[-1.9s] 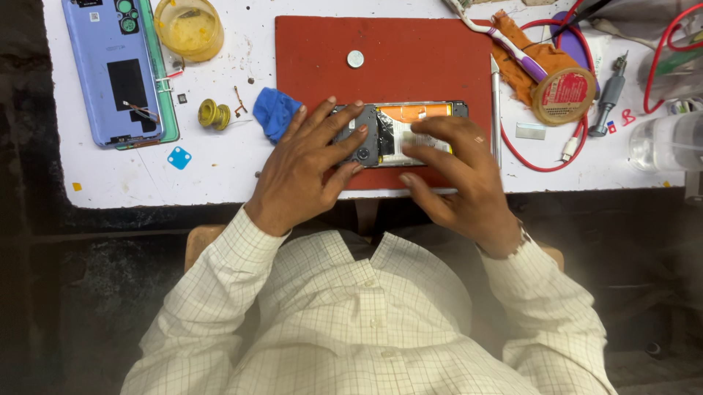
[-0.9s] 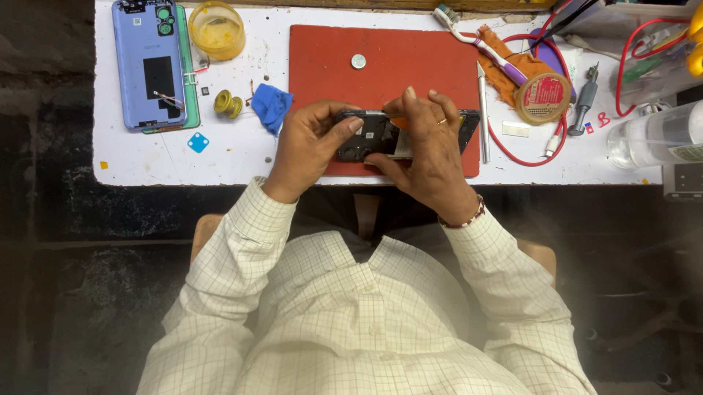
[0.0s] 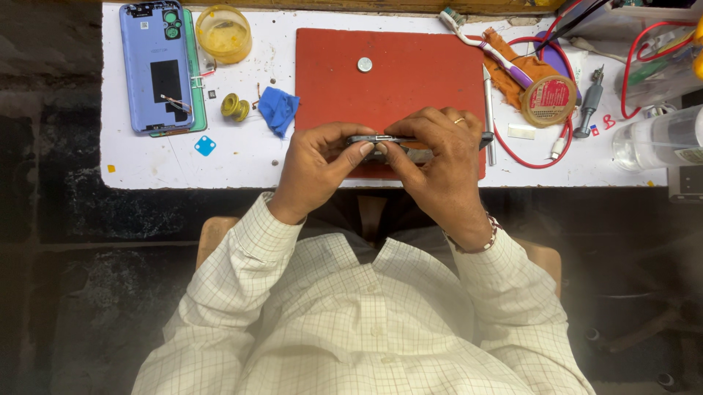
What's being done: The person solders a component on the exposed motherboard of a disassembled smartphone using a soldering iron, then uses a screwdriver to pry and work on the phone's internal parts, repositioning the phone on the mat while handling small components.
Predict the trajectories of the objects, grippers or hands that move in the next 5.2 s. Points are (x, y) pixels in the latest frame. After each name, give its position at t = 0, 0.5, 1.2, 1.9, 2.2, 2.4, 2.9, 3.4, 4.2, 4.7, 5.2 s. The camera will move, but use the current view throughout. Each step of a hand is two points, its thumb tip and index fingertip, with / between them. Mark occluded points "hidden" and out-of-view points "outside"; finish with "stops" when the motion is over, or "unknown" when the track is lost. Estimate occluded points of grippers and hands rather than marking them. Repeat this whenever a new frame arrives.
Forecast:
opened smartphone with exposed battery: (415, 147) (417, 152) (415, 145) (404, 131) stops
gray precision screwdriver: (591, 103) (591, 103) (591, 103) (591, 103) (591, 103) (591, 103) (591, 103) (591, 103) (590, 96) (562, 119) (447, 93)
small round silver disc: (365, 65) (365, 65) (365, 65) (365, 65) (365, 65) (365, 65) (365, 65) (365, 65) (365, 65) (365, 64) (297, 65)
small square metal component: (598, 76) (598, 76) (598, 76) (598, 76) (598, 76) (598, 76) (598, 76) (598, 76) (595, 72) (514, 69) (422, 65)
left hand: (365, 146)/(371, 133) (367, 152)/(371, 142) (362, 144)/(368, 128) (359, 158)/(365, 130) (354, 162)/(372, 147) (349, 162)/(374, 151) (342, 161)/(375, 149) (343, 157)/(378, 141) (358, 162)/(356, 132) (371, 81)/(365, 54) (304, 65)/(293, 57)
right hand: (381, 146)/(392, 136) (382, 152)/(392, 148) (394, 136)/(392, 126) (375, 110)/(382, 101) (391, 114)/(388, 106) (411, 149)/(394, 135) (451, 343)/(421, 329) outside (594, 106)/(607, 82) (561, 124)/(564, 94) (446, 102)/(437, 72)

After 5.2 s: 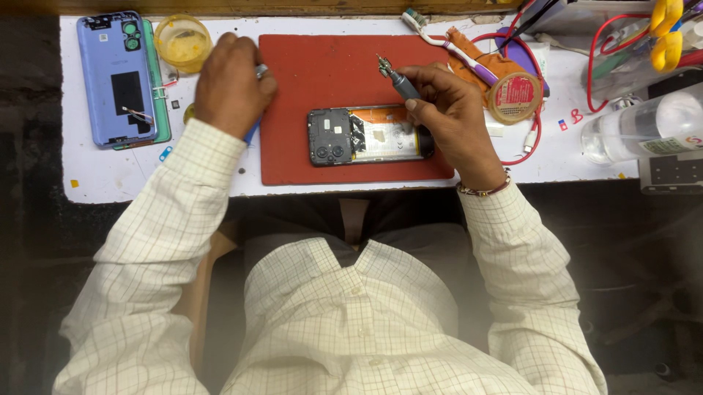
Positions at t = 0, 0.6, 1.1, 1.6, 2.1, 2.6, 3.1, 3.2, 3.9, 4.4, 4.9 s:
gray precision screwdriver: (410, 94) (400, 88) (396, 84) (400, 87) (423, 81) (397, 59) (390, 49) (388, 48) (385, 50) (415, 50) (411, 60)
small round silver disc: (261, 71) (228, 69) stops
small square metal component: (384, 67) (363, 70) (364, 71) (365, 72) (341, 52) (354, 54) (352, 56) hidden hidden hidden hidden
left hand: (269, 72)/(257, 64) (376, 86)/(382, 58) (367, 72)/(375, 68) (363, 73)/(367, 69) (345, 55)/(350, 55) (360, 41)/(370, 48) (357, 46)/(368, 51) (357, 46)/(365, 52) (351, 45)/(358, 57) (330, 46)/(330, 52) (335, 67)/(338, 60)
right hand: (410, 103)/(399, 73) (395, 95)/(388, 68) (398, 90)/(387, 68) (402, 89)/(388, 71) (423, 82)/(407, 71) (358, 68)/(379, 57) (352, 61)/(368, 64) (353, 55)/(367, 64) (356, 59)/(362, 67) (383, 59)/(393, 69) (379, 67)/(389, 70)

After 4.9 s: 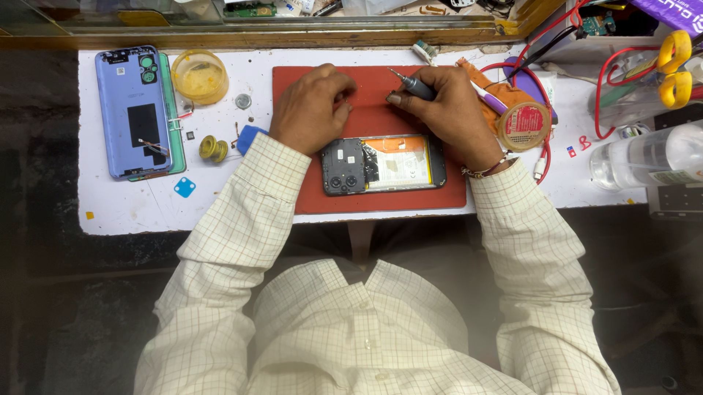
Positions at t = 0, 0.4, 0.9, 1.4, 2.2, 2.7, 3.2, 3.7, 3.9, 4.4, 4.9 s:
gray precision screwdriver: (423, 91) (425, 90) (414, 99) (412, 104) (430, 91) (439, 86) stops
small square metal component: hidden hidden (380, 104) hidden hidden hidden hidden (413, 83) stops
left hand: (348, 98)/(350, 91) (332, 86)/(340, 85) (374, 107)/(377, 100) (379, 104)/(379, 102) (329, 89)/(327, 91) (302, 95)/(316, 89) (325, 141)/(308, 108) (329, 142)/(300, 101) (313, 147)/(280, 107) (316, 146)/(292, 104) (338, 155)/(320, 108)
right hand: (391, 98)/(401, 100) (391, 98)/(402, 100) (382, 109)/(386, 102) (381, 113)/(388, 111) (401, 92)/(416, 95) (415, 86)/(430, 82) (413, 84)/(431, 84) (415, 80)/(432, 73) stops

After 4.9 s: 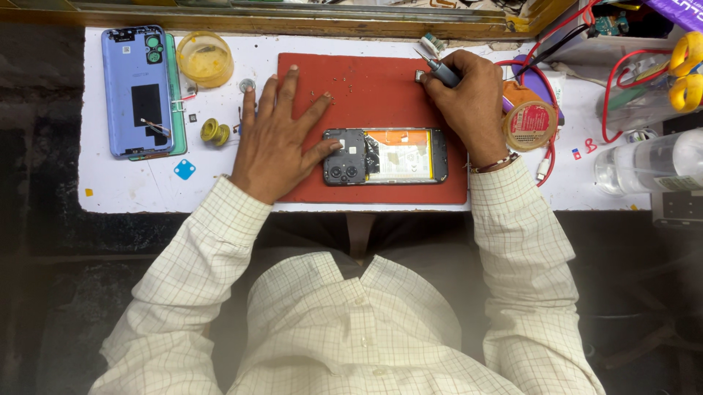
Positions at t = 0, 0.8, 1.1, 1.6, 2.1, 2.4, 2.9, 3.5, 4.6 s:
gray precision screwdriver: (447, 76) (440, 74) (434, 77) (434, 76) (419, 92) (418, 97) (421, 94) (391, 137) (398, 151)
left hand: (340, 145)/(324, 97) (331, 135)/(302, 90) (323, 125)/(285, 79) (378, 139)/(356, 81) (322, 131)/(296, 92) (307, 126)/(301, 118) (313, 126)/(307, 122) (334, 140)/(331, 127) (342, 150)/(336, 145)
right hand: (424, 75)/(439, 71) (416, 76)/(429, 65) (411, 80)/(422, 68) (411, 80)/(422, 67) (402, 99)/(405, 76) (401, 106)/(402, 87) (399, 102)/(402, 82) (377, 146)/(373, 121) (386, 161)/(377, 138)

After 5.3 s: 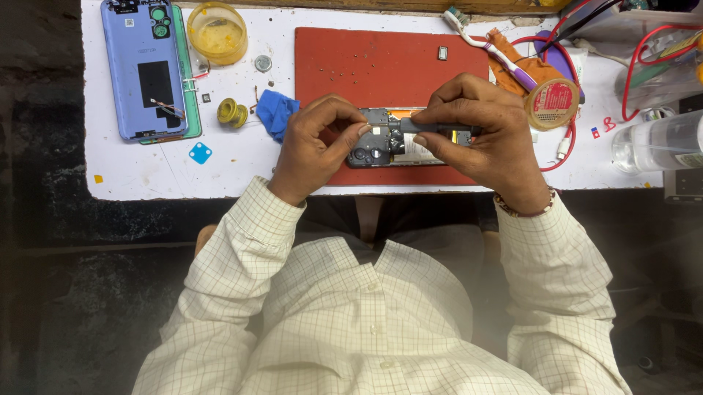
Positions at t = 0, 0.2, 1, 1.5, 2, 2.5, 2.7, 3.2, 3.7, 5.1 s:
gray precision screwdriver: (426, 126) (427, 125) (426, 124) (426, 124) (425, 118) (427, 117) (434, 119) (431, 154) (423, 152) (401, 149)
left hand: (366, 128)/(362, 124) (365, 127)/(361, 123) (366, 126)/(360, 124) (365, 127)/(359, 123) (364, 126)/(360, 123) (366, 128)/(363, 124) (366, 126)/(366, 121) (356, 114)/(359, 116) (357, 114)/(360, 118) (400, 163)/(372, 79)
right hand: (417, 141)/(418, 118) (419, 139)/(421, 118) (417, 138)/(422, 117) (419, 138)/(422, 117) (419, 124)/(425, 106) (424, 129)/(433, 106) (433, 129)/(451, 102) (427, 168)/(431, 148) (421, 165)/(424, 148) (376, 177)/(379, 96)

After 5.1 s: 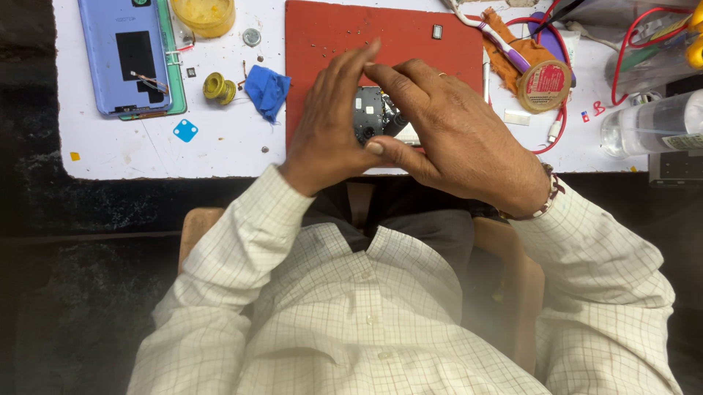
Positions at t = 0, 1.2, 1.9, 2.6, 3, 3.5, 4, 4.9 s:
gray precision screwdriver: (397, 124) (416, 121) (511, 122) (458, 103) (437, 104) (431, 106) (443, 95) (417, 74)
left hand: (394, 143)/(367, 53) (351, 35)/(342, 32) (374, 26)/(360, 27) (372, 90)/(354, 73) (373, 93)/(353, 72) (366, 87)/(348, 66) (364, 81)/(349, 66) (346, 66)/(338, 57)
right hand: (371, 153)/(375, 68) (398, 115)/(405, 83) (515, 108)/(531, 94) (462, 104)/(481, 78) (436, 105)/(454, 79) (425, 113)/(446, 86) (430, 102)/(458, 69) (405, 84)/(406, 45)

